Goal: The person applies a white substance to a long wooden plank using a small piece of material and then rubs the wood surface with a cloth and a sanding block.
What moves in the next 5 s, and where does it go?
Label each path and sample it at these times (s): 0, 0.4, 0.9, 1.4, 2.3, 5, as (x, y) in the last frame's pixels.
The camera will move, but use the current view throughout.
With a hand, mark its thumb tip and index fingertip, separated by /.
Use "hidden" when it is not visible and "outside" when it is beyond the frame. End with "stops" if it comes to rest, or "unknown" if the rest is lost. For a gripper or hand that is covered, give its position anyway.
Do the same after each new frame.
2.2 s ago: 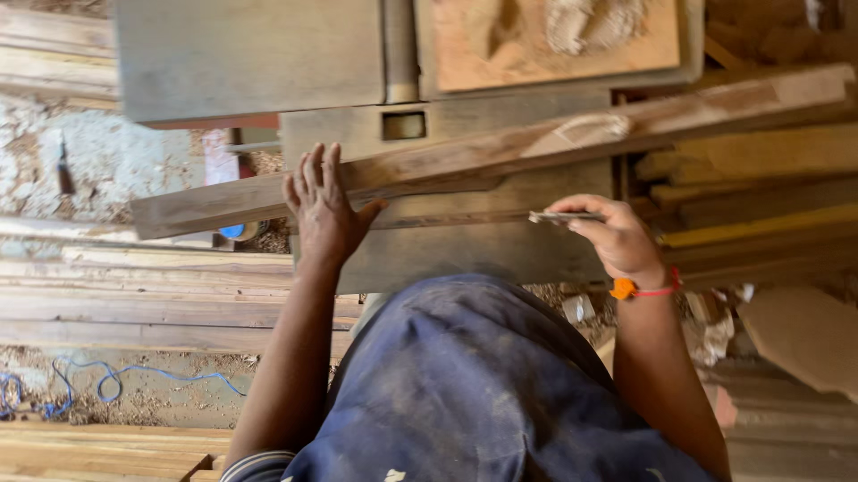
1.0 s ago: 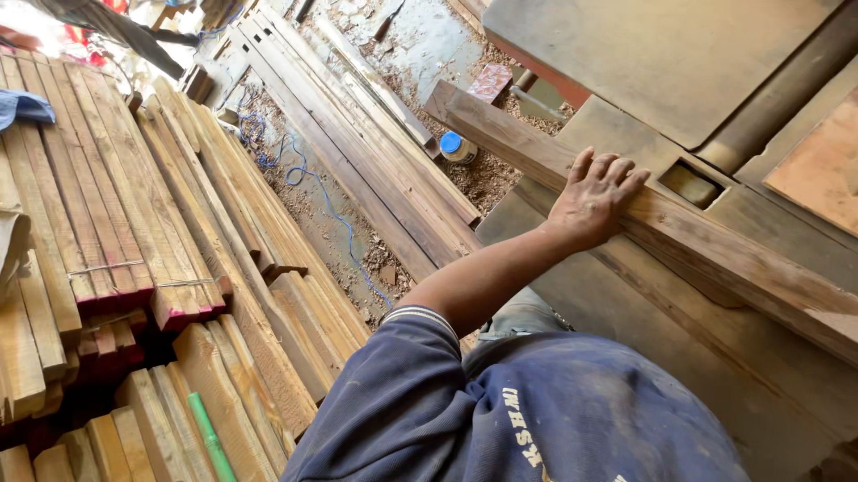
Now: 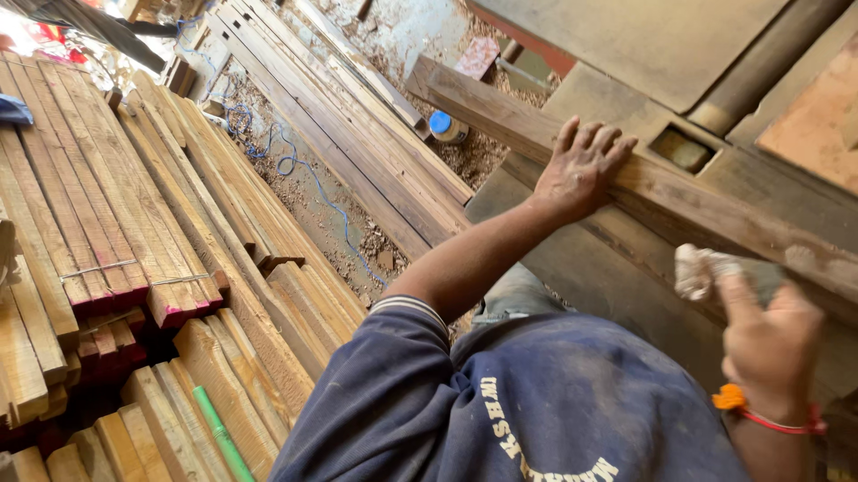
long grooved wooden plank: (711, 214) (713, 219) (731, 228) (717, 228) (754, 215) (751, 250)
small flat putty scraper: (731, 277) outside outside outside outside outside
left hand: (608, 187)/(630, 134) (589, 190)/(615, 127) (604, 193)/(631, 136) (601, 194)/(626, 137) (614, 180)/(642, 109) (602, 203)/(632, 137)
right hand: (734, 278)/(735, 279) outside outside outside outside outside

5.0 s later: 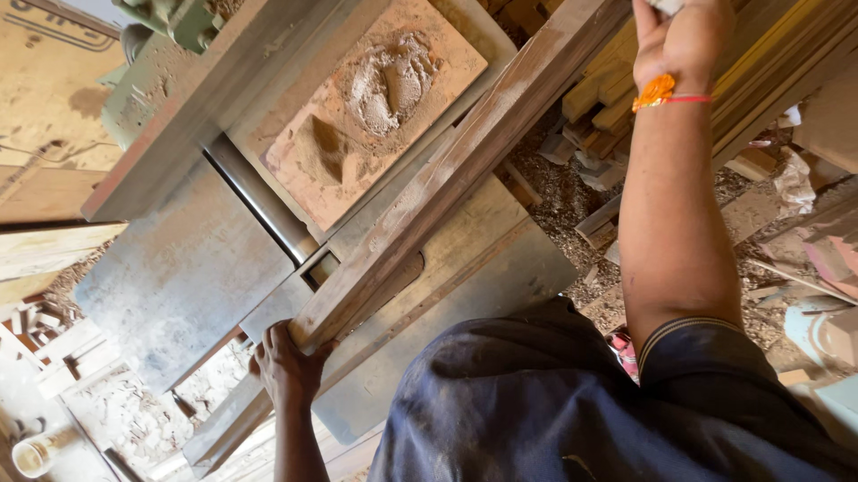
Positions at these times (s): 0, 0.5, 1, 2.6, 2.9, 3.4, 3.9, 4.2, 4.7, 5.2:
small flat putty scraper: (666, 5) (628, 27) (646, 21) hidden (662, 62) (655, 53) (616, 78) (646, 68) (647, 67) (630, 75)
right hand: outside (639, 26)/(647, 11) outside unknown

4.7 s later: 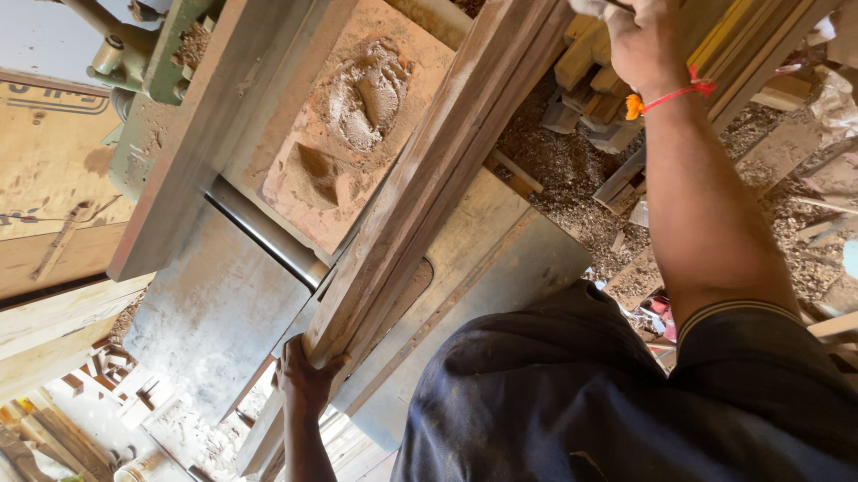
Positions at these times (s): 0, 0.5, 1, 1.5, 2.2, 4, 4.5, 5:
long grooved wooden plank: (394, 222) (398, 221) (394, 219) (398, 217) (403, 218) (401, 220) (397, 218) (410, 206)
small flat putty scraper: (598, 5) (580, 19) (560, 33) outside (597, 19) hidden (563, 37) outside
left hand: (350, 361)/(302, 337) (351, 359)/(305, 335) (351, 356)/(305, 333) (351, 356)/(306, 332) (354, 357)/(307, 334) (358, 357)/(311, 333) (359, 355)/(315, 333) (367, 355)/(325, 338)
right hand: outside/(599, 2) (641, 4)/(633, 14) (591, 22)/(561, 20) outside (617, 6)/outside unknown

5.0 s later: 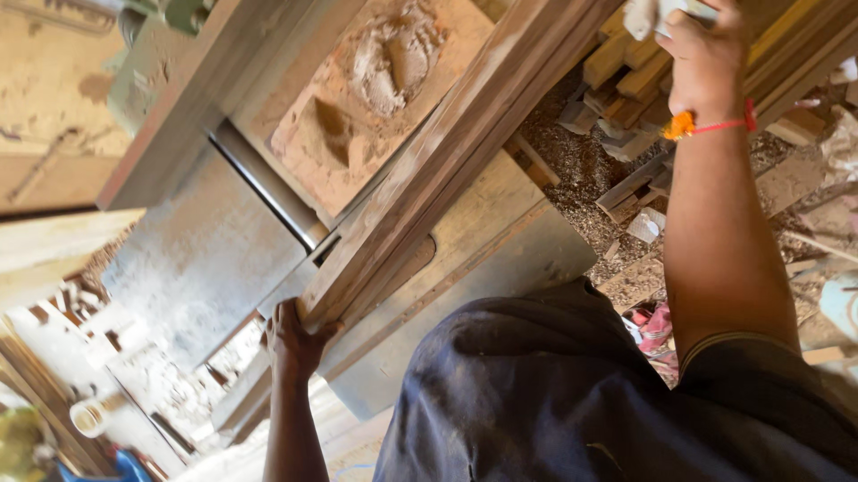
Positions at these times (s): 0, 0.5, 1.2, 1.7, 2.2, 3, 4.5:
long grooved wooden plank: (409, 185) (392, 208) (362, 222) (371, 254) (365, 255) (341, 303) (342, 309)
small flat putty scraper: (665, 13) (640, 62) (672, 167) (654, 171) (621, 198) (453, 176) (588, 63)
left hand: (339, 328)/(298, 303) (345, 315)/(283, 283) (368, 263)/(332, 221) (372, 296)/(352, 246) (375, 293)/(335, 237) (367, 312)/(336, 267) (278, 349)/(270, 346)
right hand: (667, 21)/(677, 7) (648, 70)/(661, 34) (676, 180)/(692, 139) (664, 187)/(684, 143) (630, 213)/(640, 168) (451, 176)/(451, 164) (581, 69)/(576, 41)

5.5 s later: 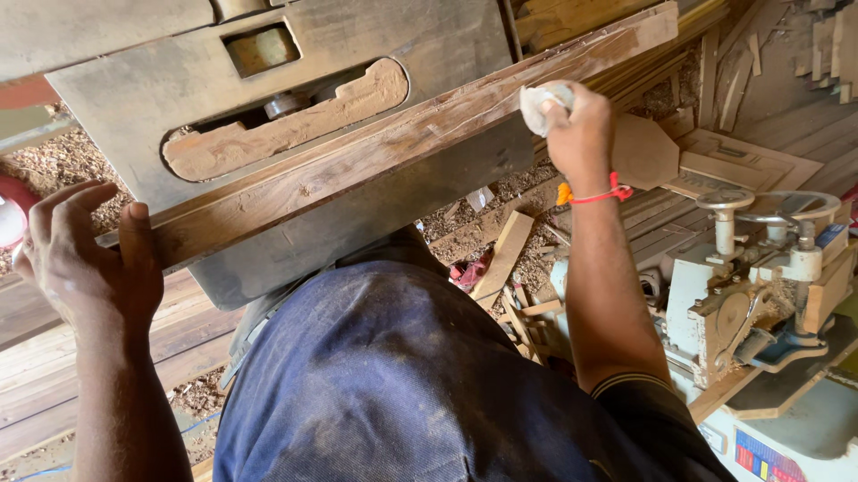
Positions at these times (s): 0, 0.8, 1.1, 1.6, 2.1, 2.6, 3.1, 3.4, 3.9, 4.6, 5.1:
small flat putty scraper: (547, 104) (490, 134) (501, 120) (522, 101) (484, 108) (427, 135) (391, 190) (501, 121) (465, 133) (414, 184) (447, 193)
left hand: (132, 224)/(116, 211) (144, 225)/(126, 212) (157, 226)/(135, 214) (165, 230)/(140, 215) (168, 229)/(142, 212) (172, 228)/(145, 212) (187, 276)/(77, 210) (181, 290)/(91, 216) (185, 286)/(100, 216) (152, 293)/(113, 233) (156, 291)/(140, 256)
right hand: (550, 103)/(550, 88) (490, 132)/(487, 116) (503, 120)/(503, 98) (519, 99)/(522, 74) (487, 103)/(483, 84) (433, 130)/(426, 110) (401, 186)/(391, 166) (505, 121)/(500, 100) (470, 128)/(463, 109) (420, 181)/(409, 160) (452, 194)/(445, 173)

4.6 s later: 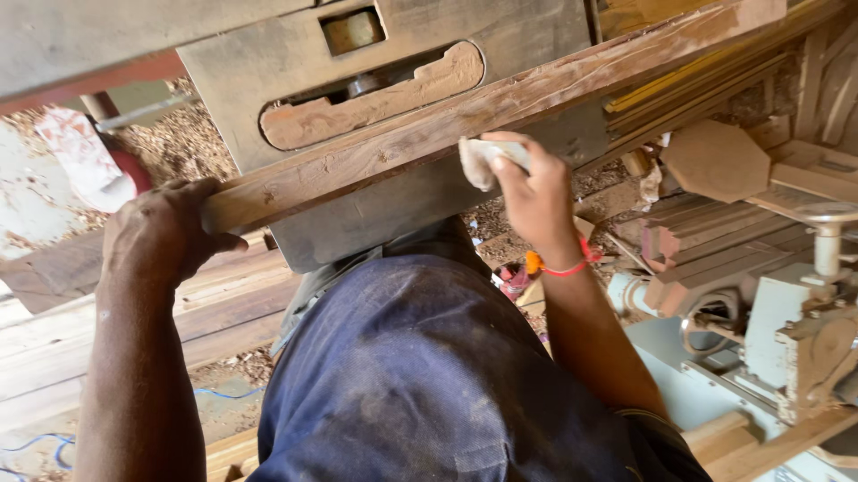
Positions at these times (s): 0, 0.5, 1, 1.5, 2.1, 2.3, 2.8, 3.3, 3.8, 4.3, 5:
long grooved wooden plank: (378, 150) (374, 158) (384, 151) (363, 164) (371, 162) (375, 169) (376, 191) (383, 186) (379, 159) (350, 157) (301, 188)
small flat putty scraper: (493, 159) (524, 172) (514, 167) (443, 162) (534, 52) outside outside outside outside (340, 189) (303, 205)
left hand: (247, 247)/(220, 191) (249, 246)/(236, 217) (252, 232)/(239, 202) (237, 223)/(201, 187) (169, 254)/(147, 250) (173, 256)/(160, 256) (154, 258)/(150, 262) (166, 263)/(171, 263) (159, 246)/(156, 249) (142, 235)/(141, 240) (136, 233)/(133, 239)
right hand: (500, 157)/(491, 136) (530, 172)/(524, 152) (519, 168)/(513, 141) (450, 169)/(439, 131) (546, 59)/(540, 27) outside outside outside outside (361, 183)/(323, 178) (320, 201)/(283, 200)

